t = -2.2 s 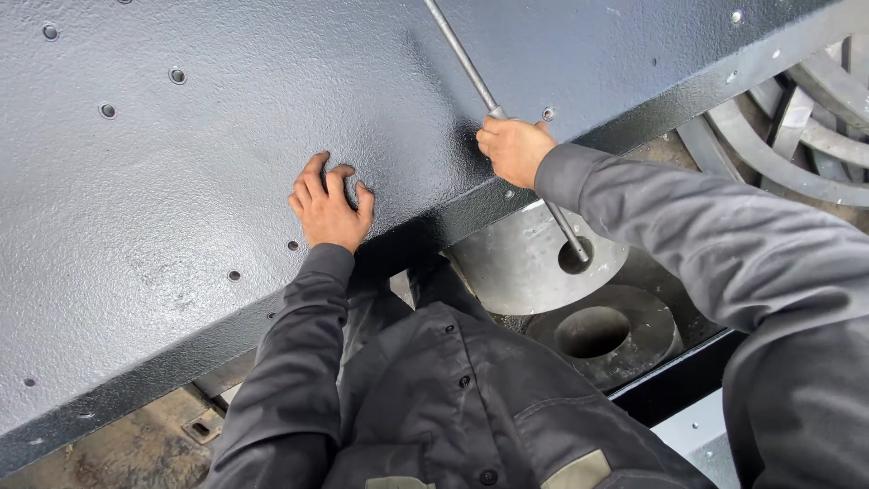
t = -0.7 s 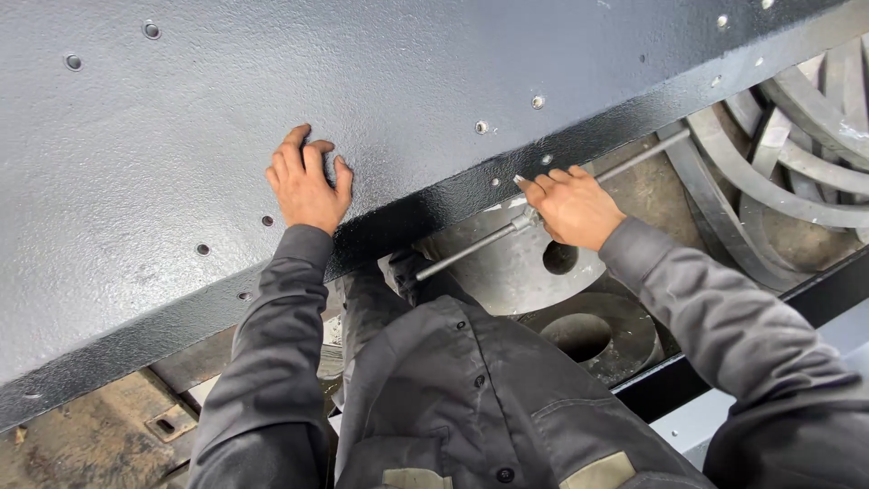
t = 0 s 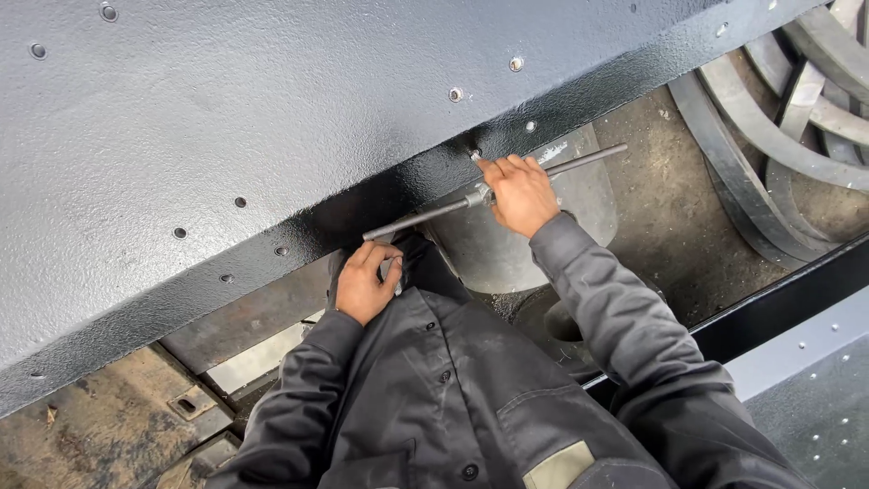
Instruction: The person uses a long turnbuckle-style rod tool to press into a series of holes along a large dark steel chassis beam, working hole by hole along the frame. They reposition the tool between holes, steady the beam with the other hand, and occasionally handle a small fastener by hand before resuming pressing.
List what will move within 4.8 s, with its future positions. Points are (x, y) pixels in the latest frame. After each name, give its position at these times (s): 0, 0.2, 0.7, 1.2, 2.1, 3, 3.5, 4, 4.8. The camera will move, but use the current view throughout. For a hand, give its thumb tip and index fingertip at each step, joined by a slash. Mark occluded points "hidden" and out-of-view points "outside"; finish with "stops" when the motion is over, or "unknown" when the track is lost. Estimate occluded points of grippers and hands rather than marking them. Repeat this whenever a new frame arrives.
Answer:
long steel tap wrench with tap: (500, 192) (500, 191) (503, 193) (494, 193) (487, 170) (493, 179) (490, 193) (505, 176) (485, 199)
left hand: (395, 258)/(392, 252) (417, 267)/(415, 263) (438, 291)/(438, 286) (464, 244)/(455, 229) (459, 242)/(448, 230) (470, 250)/(462, 237) (478, 266)/(472, 265) (461, 234)/(454, 230) (439, 256)/(429, 239)
right hand: (496, 206)/(483, 158) (498, 205)/(482, 159) (502, 195)/(486, 161) (477, 185)/(478, 172) (466, 181)/(473, 167) (469, 189)/(476, 163) (494, 197)/(474, 160) (484, 169)/(486, 158) (482, 169)/(475, 178)

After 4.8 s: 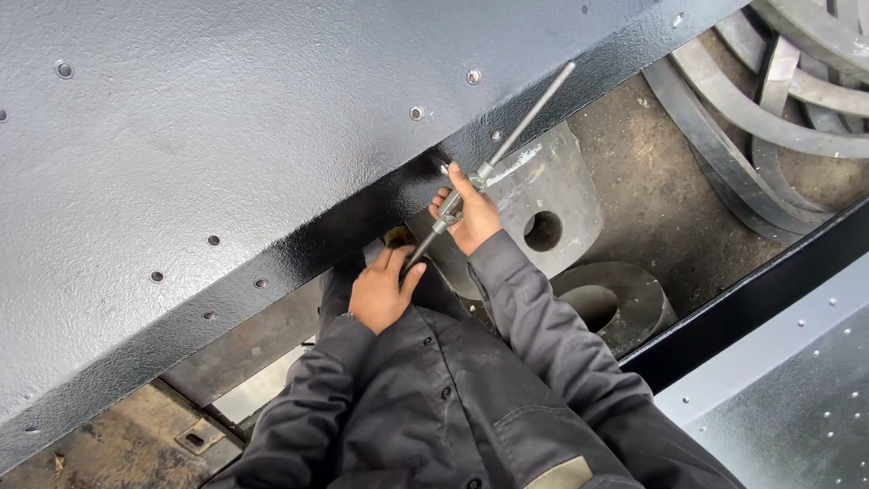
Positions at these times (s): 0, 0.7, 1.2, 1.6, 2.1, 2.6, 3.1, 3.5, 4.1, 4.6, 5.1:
long steel tap wrench with tap: (460, 200) (455, 194) (460, 191) (472, 205) (461, 176) (467, 200) (481, 182) (470, 191) (460, 194) (465, 195) (475, 166)
left hand: (419, 262)/(408, 246) (285, 236)/(274, 234) (322, 294)/(318, 294) (348, 287)/(345, 287) (337, 279)/(343, 281) (329, 287)/(332, 288) (331, 299)/(332, 299) (345, 284)/(344, 284) (339, 295)/(339, 296) (332, 289)/(331, 289) (332, 283)/(334, 285)
right hand: (454, 170)/(450, 179) (359, 217)/(337, 217) (495, 180)/(503, 195) (370, 175)/(360, 175) (476, 209)/(480, 224) (388, 134)/(402, 127) (402, 167)/(391, 189) (499, 79)/(522, 86) (358, 142)/(367, 174) (506, 198)/(516, 202) (416, 273)/(411, 254)

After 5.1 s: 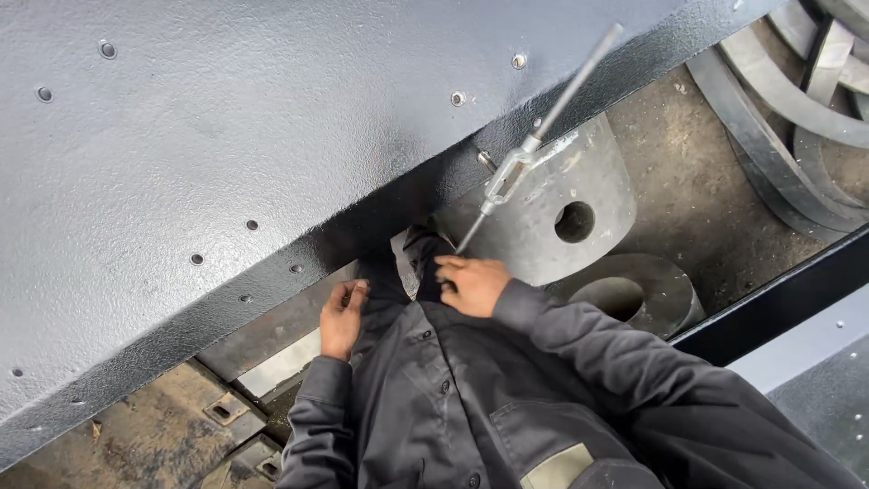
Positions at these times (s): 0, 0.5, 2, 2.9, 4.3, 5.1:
long steel tap wrench with tap: (511, 174) (497, 176) (494, 172) (466, 164) (533, 147) (531, 159)
left hand: (363, 287)/(364, 288) (366, 289)/(367, 291) (368, 284)/(369, 285) (374, 295)/(371, 297) (384, 271)/(382, 273) (485, 216)/(477, 216)
right hand: (447, 280)/(442, 261) (454, 244)/(459, 243) (453, 201)/(435, 206) (492, 155)/(460, 152) (523, 164)/(529, 142) (539, 181)/(522, 120)

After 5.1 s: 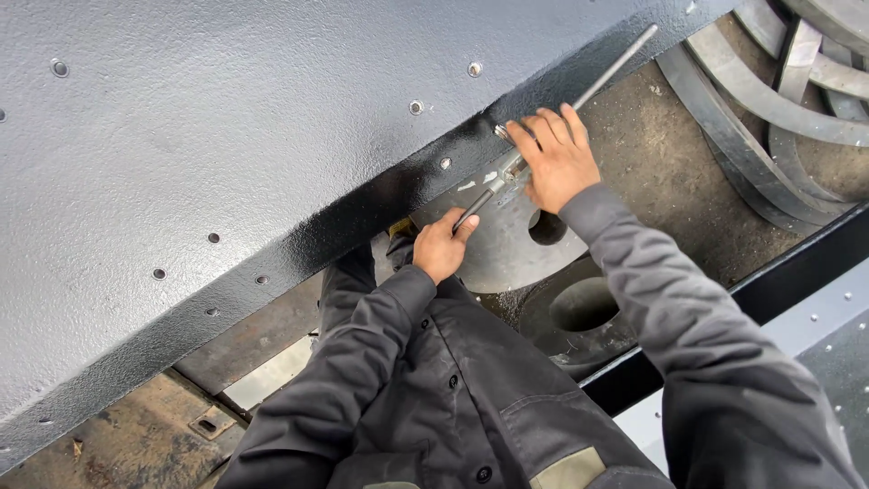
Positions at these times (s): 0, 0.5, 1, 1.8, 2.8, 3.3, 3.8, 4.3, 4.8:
long steel tap wrench with tap: (521, 162) (521, 148) (525, 165) (501, 177) (498, 172) (509, 186) (514, 190) (502, 174) (503, 187)
left hand: (475, 220)/(467, 219) (465, 234)/(452, 215) (442, 94)/(429, 82) (317, 278)/(272, 213) (318, 276)/(277, 212) (324, 279)/(284, 213) stops
right hand: (529, 185)/(512, 123) (501, 136)/(499, 144) (552, 210)/(571, 192) (436, 201)/(421, 203) (396, 128)/(376, 118) (506, 235)/(491, 251) (494, 92)/(514, 93) (432, 182)/(390, 180) (423, 181)/(427, 159)

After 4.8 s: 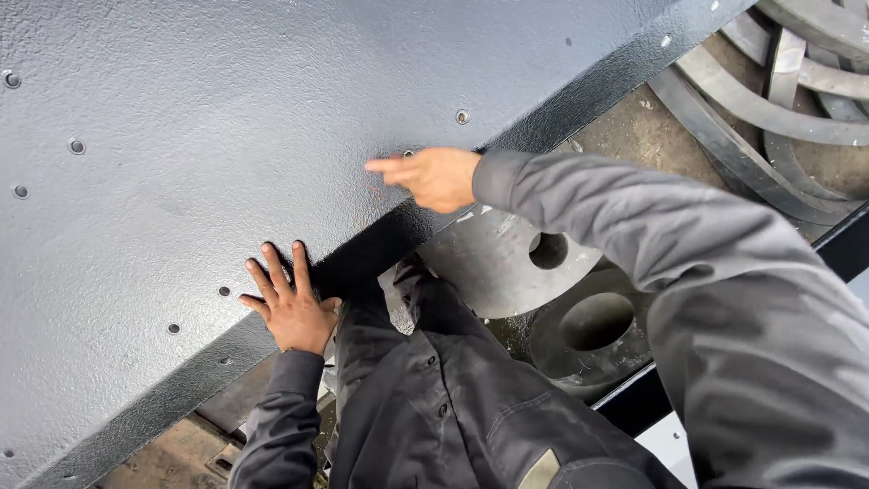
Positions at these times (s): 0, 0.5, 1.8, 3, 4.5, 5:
long steel tap wrench with tap: (502, 196) (504, 207) (526, 182) (500, 160) (476, 156) (498, 174)
left hand: (339, 308)/(295, 248) (339, 312)/(292, 251) (340, 299)/(305, 238) (341, 287)/(297, 228) (472, 144)/(491, 104) (450, 206)/(439, 202)
right hand: (424, 197)/(426, 177) (468, 248)/(478, 277) (543, 228)/(548, 223) (495, 165)/(508, 143) (478, 172)/(465, 160) (484, 223)/(483, 215)

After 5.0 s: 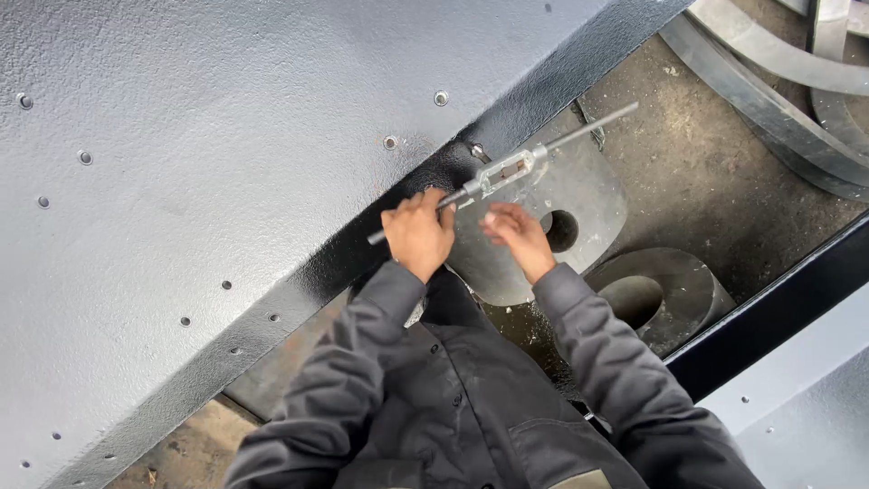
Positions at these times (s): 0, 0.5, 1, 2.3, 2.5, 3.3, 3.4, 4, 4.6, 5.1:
long steel tap wrench with tap: (505, 173) (494, 164) (536, 200) (398, 357) (397, 348) (407, 279) (408, 281) (420, 253) (388, 290) (410, 258)
left hand: (453, 207)/(442, 202) (493, 281)/(489, 266) (450, 250)/(446, 247) (345, 401)/(337, 394) (297, 384)/(288, 378) (343, 378)/(337, 363) (343, 378)/(337, 363) (361, 355)/(357, 342) (358, 322)/(356, 312) (349, 336)/(341, 322)
right hand: (489, 224)/(491, 213) (490, 179)/(493, 154) (529, 199)/(506, 181) (404, 373)/(376, 350) (391, 382)/(363, 357) (413, 290)/(386, 252) (412, 290)/(385, 253) (399, 269)/(405, 252) (400, 298)/(402, 265) (395, 281)/(401, 260)

